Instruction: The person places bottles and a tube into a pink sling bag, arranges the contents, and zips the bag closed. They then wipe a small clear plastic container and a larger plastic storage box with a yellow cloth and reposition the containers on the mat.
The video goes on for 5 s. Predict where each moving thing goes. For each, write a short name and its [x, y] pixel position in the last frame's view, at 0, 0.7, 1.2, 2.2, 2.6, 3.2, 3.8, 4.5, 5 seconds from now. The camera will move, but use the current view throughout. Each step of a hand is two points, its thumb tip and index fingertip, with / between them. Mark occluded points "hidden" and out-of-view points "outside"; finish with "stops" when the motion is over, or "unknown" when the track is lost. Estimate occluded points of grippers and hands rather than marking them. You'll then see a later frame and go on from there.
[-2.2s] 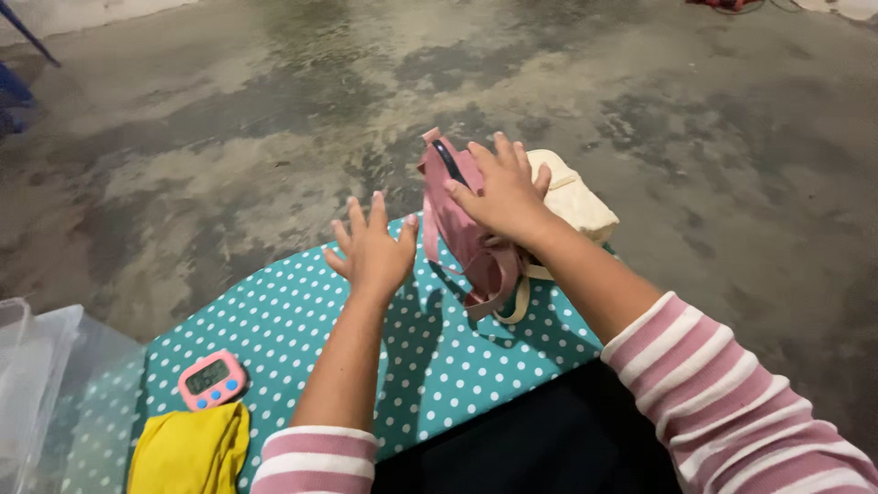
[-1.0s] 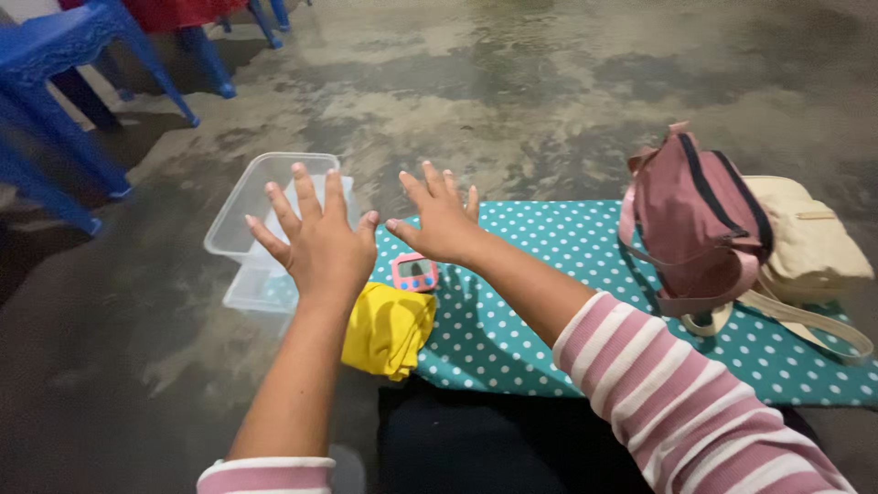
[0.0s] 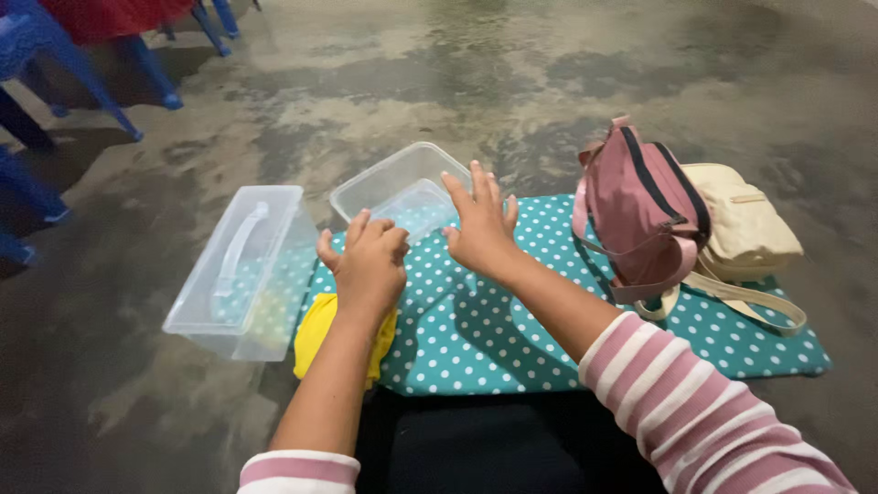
small clear plastic container: [403, 195] [499, 234] [506, 232] [506, 232] [506, 232] [506, 232] [506, 232] [499, 214] [495, 233]
yellow cloth: [340, 339] [340, 339] [340, 339] [340, 339] [340, 339] [407, 353] [468, 238] [477, 233] [473, 259]
left hand: [396, 249]/[404, 244] [459, 278]/[470, 268] [474, 290]/[475, 275] [460, 286]/[457, 249] [431, 310]/[384, 261] [405, 302]/[389, 281] [474, 235]/[451, 188] [463, 261]/[456, 223] [493, 286]/[483, 248]
right hand: [448, 235]/[446, 178] [523, 271]/[524, 263] [514, 295]/[516, 272] [490, 271]/[494, 236] [440, 287]/[436, 247] [449, 279]/[452, 243] [484, 210]/[465, 209] [533, 241]/[542, 244] [530, 260]/[539, 213]

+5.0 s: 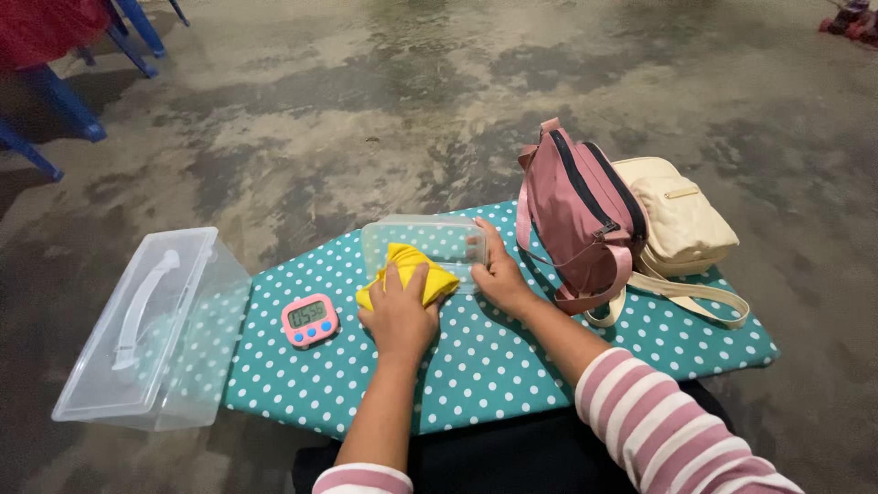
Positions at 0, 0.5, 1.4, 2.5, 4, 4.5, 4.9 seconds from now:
yellow cloth: [410, 279] [441, 277] [404, 283] [418, 280] [435, 277] [417, 278] [404, 278]
left hand: [438, 301]/[424, 263] [445, 303]/[458, 276] [416, 298]/[408, 281] [438, 303]/[422, 288] [448, 300]/[441, 286] [432, 300]/[422, 283] [420, 301]/[407, 281]

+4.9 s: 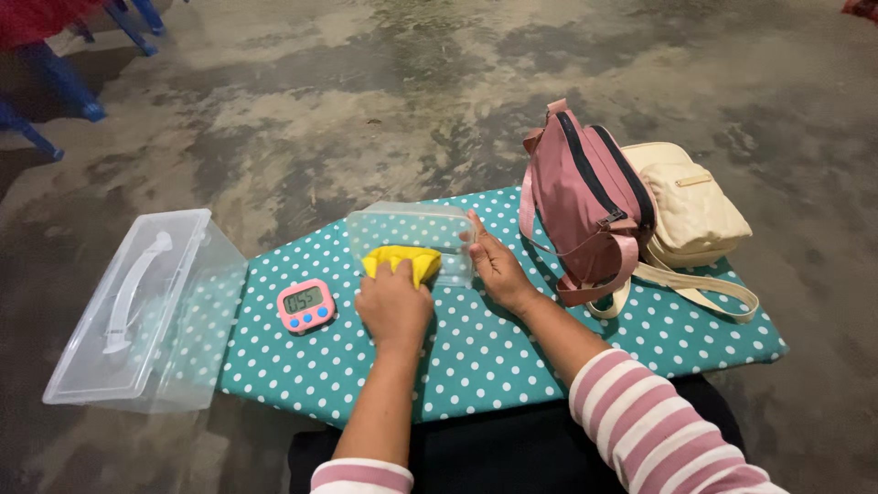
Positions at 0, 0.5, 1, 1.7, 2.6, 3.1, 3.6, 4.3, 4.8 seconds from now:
small clear plastic container: [412, 242] [413, 242] [412, 241] [433, 226] [423, 223] stops
yellow cloth: [402, 265] [417, 264] [395, 265] [405, 261] [420, 262] [418, 261] [413, 269] [424, 273] [412, 273]
left hand: [418, 288]/[405, 268] [434, 289]/[423, 271] [410, 290]/[395, 267] [418, 297]/[408, 263] [430, 291]/[432, 259] [420, 284]/[424, 260] [402, 287]/[417, 270] [415, 301]/[430, 276] [417, 309]/[418, 274]
right hand: [472, 246]/[471, 213] [471, 246]/[471, 212] [456, 280]/[476, 215] [472, 194]/[450, 162] [456, 266]/[470, 207] [453, 268]/[464, 211] [455, 265]/[467, 211] [457, 263]/[469, 210] [454, 254]/[464, 201]

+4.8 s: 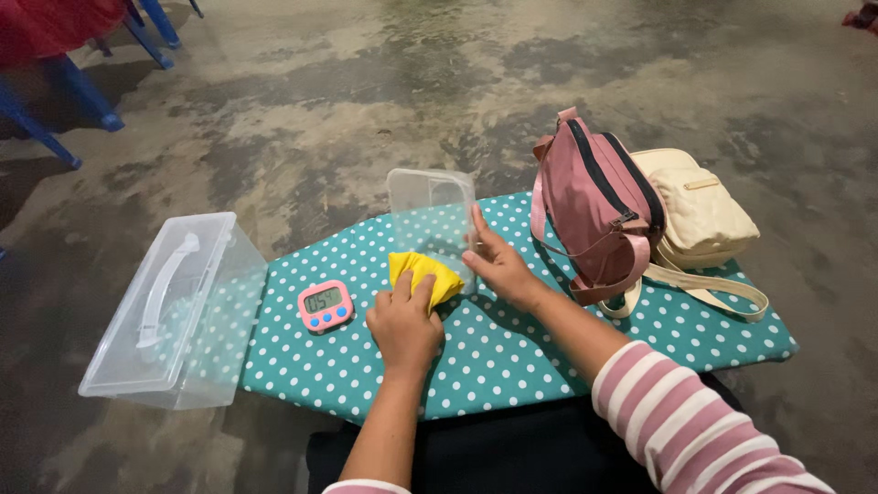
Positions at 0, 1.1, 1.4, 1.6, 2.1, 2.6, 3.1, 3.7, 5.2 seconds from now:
small clear plastic container: [432, 228] [435, 255] [434, 255] [433, 255] [434, 254] [432, 252] [428, 253] [426, 253] [459, 231]
yellow cloth: [424, 277] [420, 278] [419, 277] [426, 275] [417, 277] [444, 273] [435, 273] [423, 272] [430, 275]
left hand: [429, 313]/[430, 278] [433, 308]/[422, 273] [432, 306]/[423, 275] [437, 297]/[430, 272] [420, 301]/[420, 283] [454, 291]/[451, 283] [444, 286]/[441, 282] [431, 283]/[428, 280] [434, 310]/[437, 274]
right hand: [465, 258]/[474, 207] [460, 223]/[453, 204] [490, 239]/[480, 214] [485, 244]/[480, 217] [487, 246]/[481, 219] [486, 251]/[481, 221] [480, 254]/[479, 220] [477, 253]/[477, 219] [444, 199]/[461, 150]

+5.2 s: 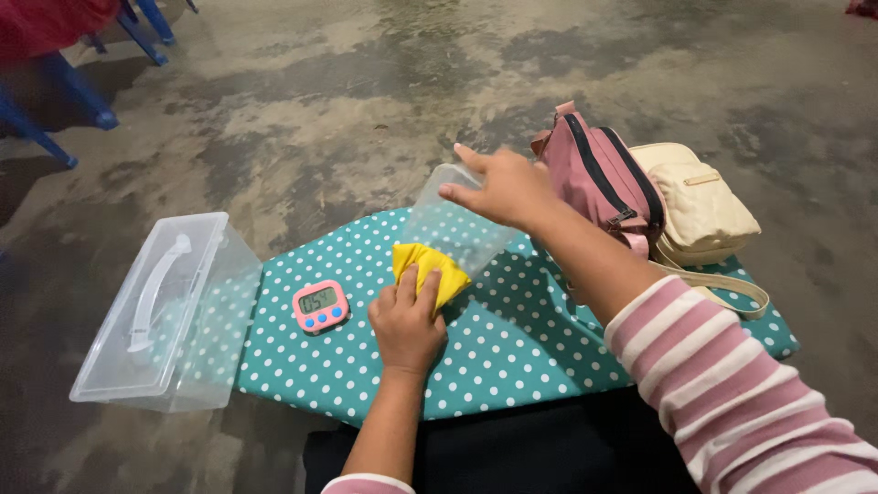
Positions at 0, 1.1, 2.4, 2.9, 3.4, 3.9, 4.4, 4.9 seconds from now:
small clear plastic container: [457, 226] [446, 230] [441, 246] [437, 256] stops
yellow cloth: [428, 272] [435, 271] [441, 278] [441, 266] [428, 263] [468, 269] [423, 257] [433, 257]
left hand: [433, 307]/[435, 270] [437, 300]/[436, 271] [428, 291]/[442, 266] [431, 274]/[421, 251] [440, 291]/[426, 261] [460, 284]/[465, 271] [427, 251]/[426, 255] [433, 261]/[432, 262]
right hand: [442, 194]/[459, 143] [489, 236]/[488, 208] [466, 211]/[465, 242] [472, 245]/[468, 241] [472, 233]/[470, 244] [472, 230]/[469, 248] stops

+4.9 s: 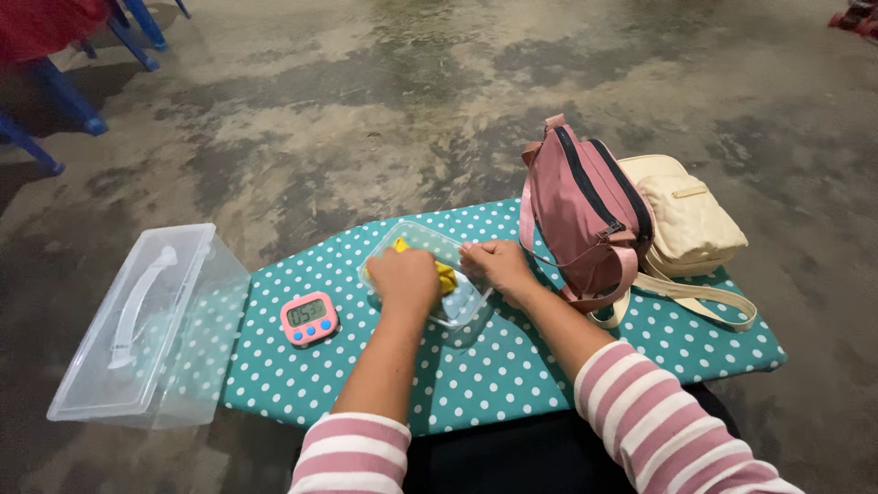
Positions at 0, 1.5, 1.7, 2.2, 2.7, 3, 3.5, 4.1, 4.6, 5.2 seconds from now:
small clear plastic container: [427, 273] [435, 277] [425, 279] [415, 284] [410, 280] [410, 279] [434, 250] [431, 247] [426, 245] [430, 251]
yellow cloth: [425, 269] [445, 276] [440, 265] [440, 276] [439, 265] [427, 280] [407, 230] [356, 232] [435, 248] [416, 243]
left hand: [424, 273]/[424, 274] [439, 283]/[451, 278] [437, 269]/[444, 268] [434, 296]/[451, 282] [445, 282]/[447, 269] [422, 272]/[419, 273] [400, 247]/[404, 218] [359, 261]/[356, 224] [429, 287]/[447, 258] [427, 272]/[429, 241]
right hand: [464, 246]/[461, 263] [462, 246]/[460, 223] [470, 259]/[474, 230] [470, 247]/[471, 241] [471, 248]/[476, 253] [474, 249]/[477, 255] [488, 245]/[483, 247] [472, 257]/[477, 252] [471, 227]/[458, 233] [471, 231]/[458, 234]

